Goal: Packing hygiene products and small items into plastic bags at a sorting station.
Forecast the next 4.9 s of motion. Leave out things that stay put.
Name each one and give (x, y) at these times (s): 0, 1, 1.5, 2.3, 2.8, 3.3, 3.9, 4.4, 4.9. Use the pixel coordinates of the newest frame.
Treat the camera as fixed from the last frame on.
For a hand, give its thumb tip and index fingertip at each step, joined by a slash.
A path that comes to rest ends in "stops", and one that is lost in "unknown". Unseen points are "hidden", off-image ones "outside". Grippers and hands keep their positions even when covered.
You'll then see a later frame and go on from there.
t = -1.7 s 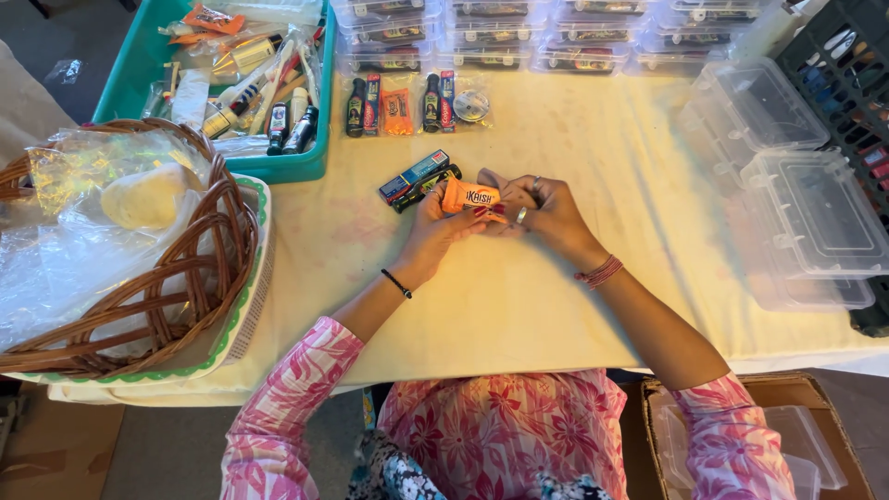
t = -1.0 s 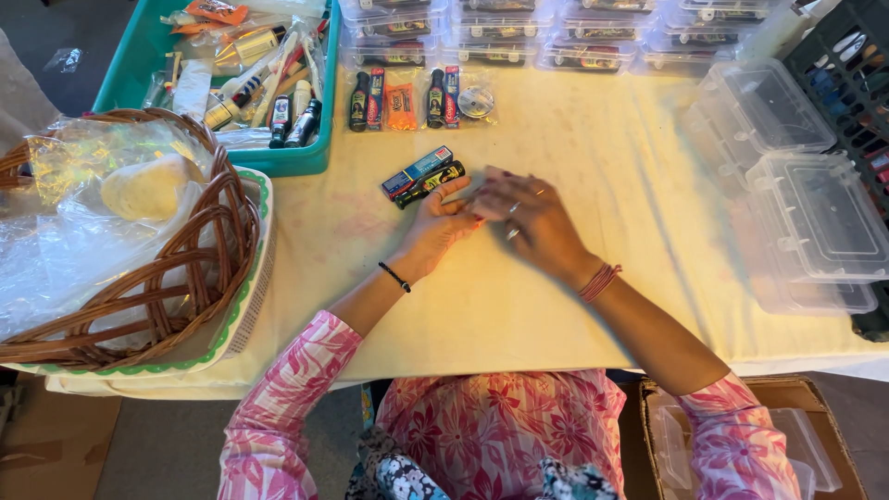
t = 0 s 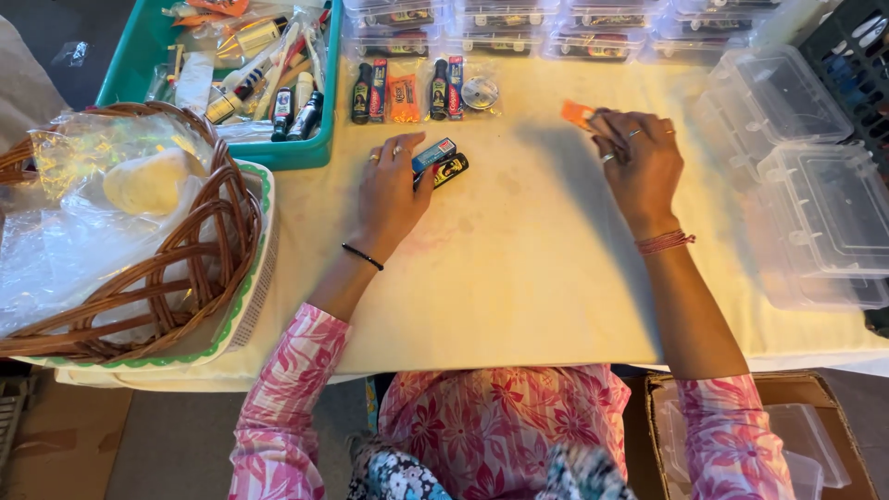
orange sachet: (586, 119) (602, 162) stops
red and blue toothpaste box: (428, 157) (475, 169) (498, 175) (500, 186) (503, 187) (510, 186) (494, 197) stops
pinkish-brown cloth: (611, 136) (497, 197) (492, 200) (502, 195) (504, 186) (500, 203) (524, 188) (509, 183) (512, 188)
left hand: (432, 167)/(422, 133) (499, 223)/(486, 206) (488, 229)/(472, 212) (487, 221)/(476, 205) stops
right hand: (599, 138)/(607, 112) (494, 222)/(489, 202) (497, 236)/(483, 194) (525, 229)/(490, 194) (521, 216)/(492, 188) (516, 222)/(493, 204) (525, 216)/(500, 192) (514, 218)/(495, 177) (528, 223)/(497, 185)

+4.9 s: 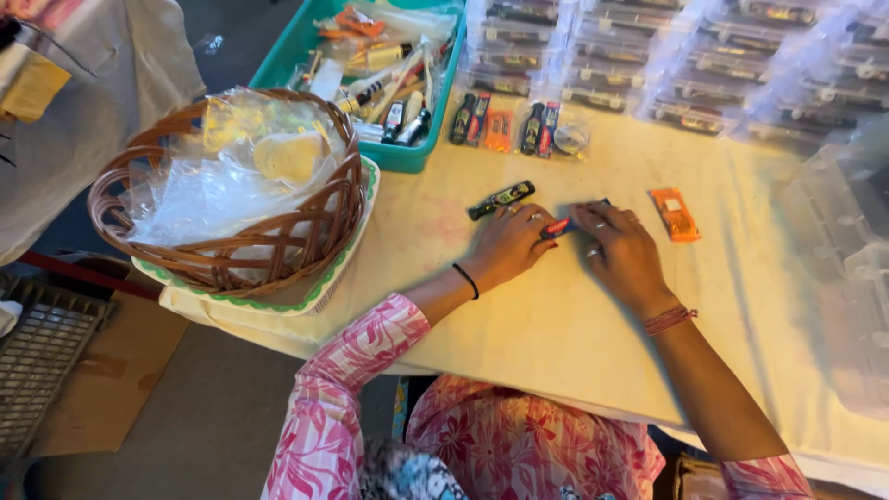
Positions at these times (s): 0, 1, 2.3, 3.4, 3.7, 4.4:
red and blue toothpaste box: (569, 222) (598, 210) (571, 226) (572, 218) (591, 229) (583, 235)
pinkish-brown cloth: (589, 215) (577, 226) (602, 219) (611, 228) stops
left hand: (554, 242)/(552, 224) (562, 249)/(551, 213) (550, 241)/(560, 225) (558, 227)/(567, 205) (566, 234)/(567, 196) (567, 251)/(570, 228)
right hand: (597, 251)/(575, 210) (584, 246)/(577, 216) (607, 239)/(595, 209) (604, 242)/(603, 209) (607, 246)/(599, 219) (601, 223)/(599, 201)

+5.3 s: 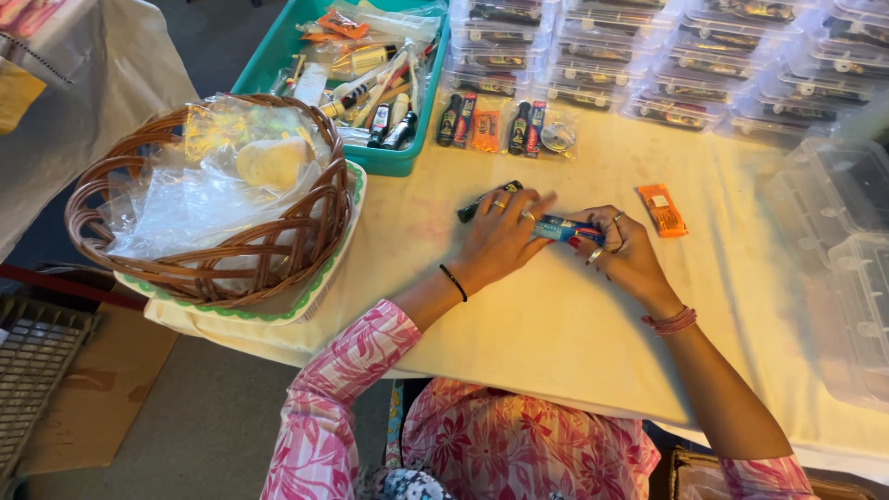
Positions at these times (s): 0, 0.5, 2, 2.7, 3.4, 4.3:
red and blue toothpaste box: (568, 231) (645, 192) (640, 217) stops
small dark green bottle: (489, 201) (532, 216) (561, 240) (556, 250) (570, 240) (574, 252)
pinkish-brown cloth: (600, 232) (666, 201) (586, 232) (581, 245) (582, 232) (595, 237)
left hand: (551, 242)/(561, 206) (508, 233)/(516, 197) (550, 248)/(561, 210) (548, 233)/(538, 269) (570, 262)/(565, 228) (565, 274)/(561, 244)
right hand: (587, 249)/(577, 223) (656, 204)/(677, 186) (583, 226)/(586, 236) (574, 238)/(577, 236) (592, 224)/(569, 227) (595, 220)/(588, 236)

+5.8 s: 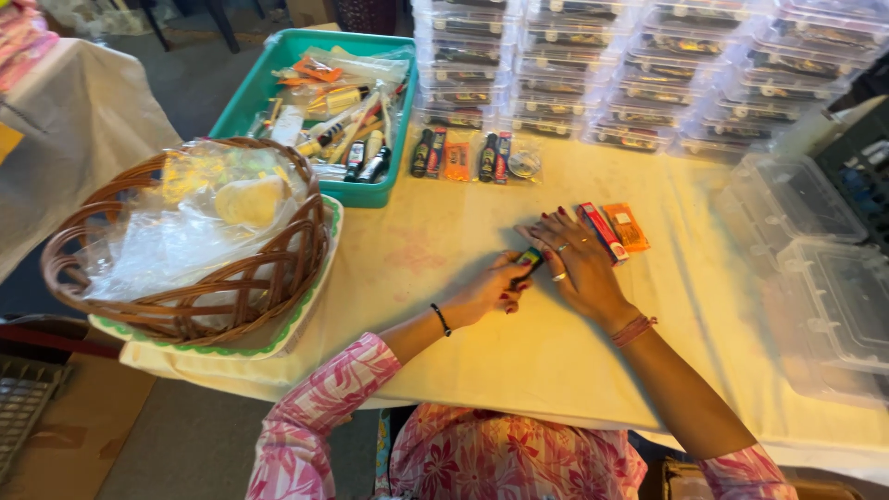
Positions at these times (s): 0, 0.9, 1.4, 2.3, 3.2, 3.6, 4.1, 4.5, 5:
small dark green bottle: (525, 267) (540, 264) (531, 237) (547, 290) (516, 249) (523, 237) (578, 224) (563, 238) (564, 242)
pinkish-brown cloth: (542, 239) (569, 232) (547, 260) (548, 253) (548, 255) (546, 248) (588, 238) (573, 245) (578, 246)
left hand: (531, 267)/(531, 266) (526, 275)/(536, 262) (533, 279)/(522, 225) (544, 296)/(569, 272) (521, 261)/(515, 227) (518, 260)/(507, 227) (511, 261)/(513, 237) (484, 222)/(481, 192) (408, 227)/(386, 171)
right hand: (545, 254)/(532, 231) (566, 238)/(557, 227) (551, 244)/(532, 241) (569, 240)/(543, 253) (549, 256)/(548, 236) (539, 264)/(544, 234) (577, 247)/(599, 238) (570, 245)/(588, 233) (568, 249)/(589, 249)

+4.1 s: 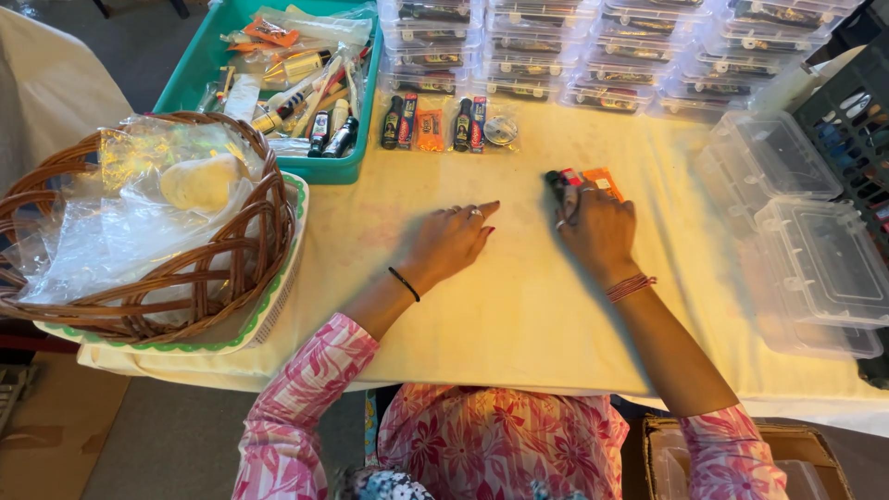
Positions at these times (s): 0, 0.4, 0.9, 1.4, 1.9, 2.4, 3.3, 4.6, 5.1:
small dark green bottle: (558, 189) (543, 204) (545, 208) (545, 208) (545, 208) (545, 208) (545, 208) (545, 208) (566, 191)
pinkish-brown cloth: (568, 203) (551, 213) (550, 216) (550, 215) (547, 218) (550, 218) (558, 218) (672, 202) (672, 202)
small clear plastic bag: hidden hidden hidden hidden (113, 236) (94, 213) (21, 168) (490, 233) (460, 224)
left hand: (491, 231)/(492, 206) (461, 191)/(455, 159) (375, 201)/(346, 139) (82, 191)/(75, 186) (113, 209)/(89, 212) (71, 182)/(52, 151) outside (488, 259)/(486, 218) (489, 243)/(491, 227)
right hand: (557, 213)/(580, 203) (550, 211)/(569, 198) (549, 216)/(570, 215) (553, 215)/(575, 220) (549, 215)/(571, 219) (551, 216)/(571, 216) (553, 217)/(573, 218) (564, 208)/(573, 184) (575, 208)/(575, 181)

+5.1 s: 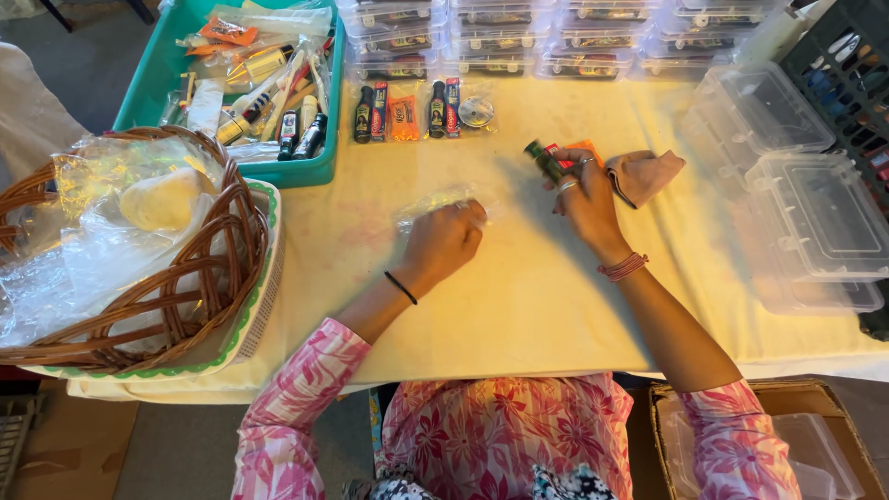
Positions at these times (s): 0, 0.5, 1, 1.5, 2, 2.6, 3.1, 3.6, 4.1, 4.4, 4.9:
red and blue toothpaste box: (560, 157) (560, 157) (560, 157) (560, 157) (560, 157) (573, 176) (600, 136) (546, 178) (574, 158) (560, 165) (527, 199)
small dark green bottle: (550, 167) (596, 154) (551, 166) (513, 203) (474, 258) (477, 240) (481, 242) (481, 248) stops
small clear plastic bag: (444, 212) (488, 213) (495, 248) (496, 262) (492, 257) (508, 237) (514, 237) (513, 246) (515, 246) (513, 244) (510, 252)
left hand: (475, 229)/(477, 212) (464, 193)/(485, 193) (488, 222)/(493, 212) (497, 229)/(504, 225) (485, 210)/(491, 206) (494, 222)/(502, 221) (496, 230)/(508, 223) (504, 239)/(515, 234) (501, 242)/(510, 226) (498, 240)/(509, 223) (506, 243)/(512, 236)
right hand: (560, 183)/(558, 155) (606, 144)/(595, 137) (571, 173)/(592, 129) (526, 207)/(536, 162) (499, 234)/(489, 209) (592, 149)/(585, 160) (593, 153)/(621, 110) (547, 189)/(564, 138) (572, 162)/(601, 125) (568, 167)/(599, 130) (550, 208)/(559, 162)

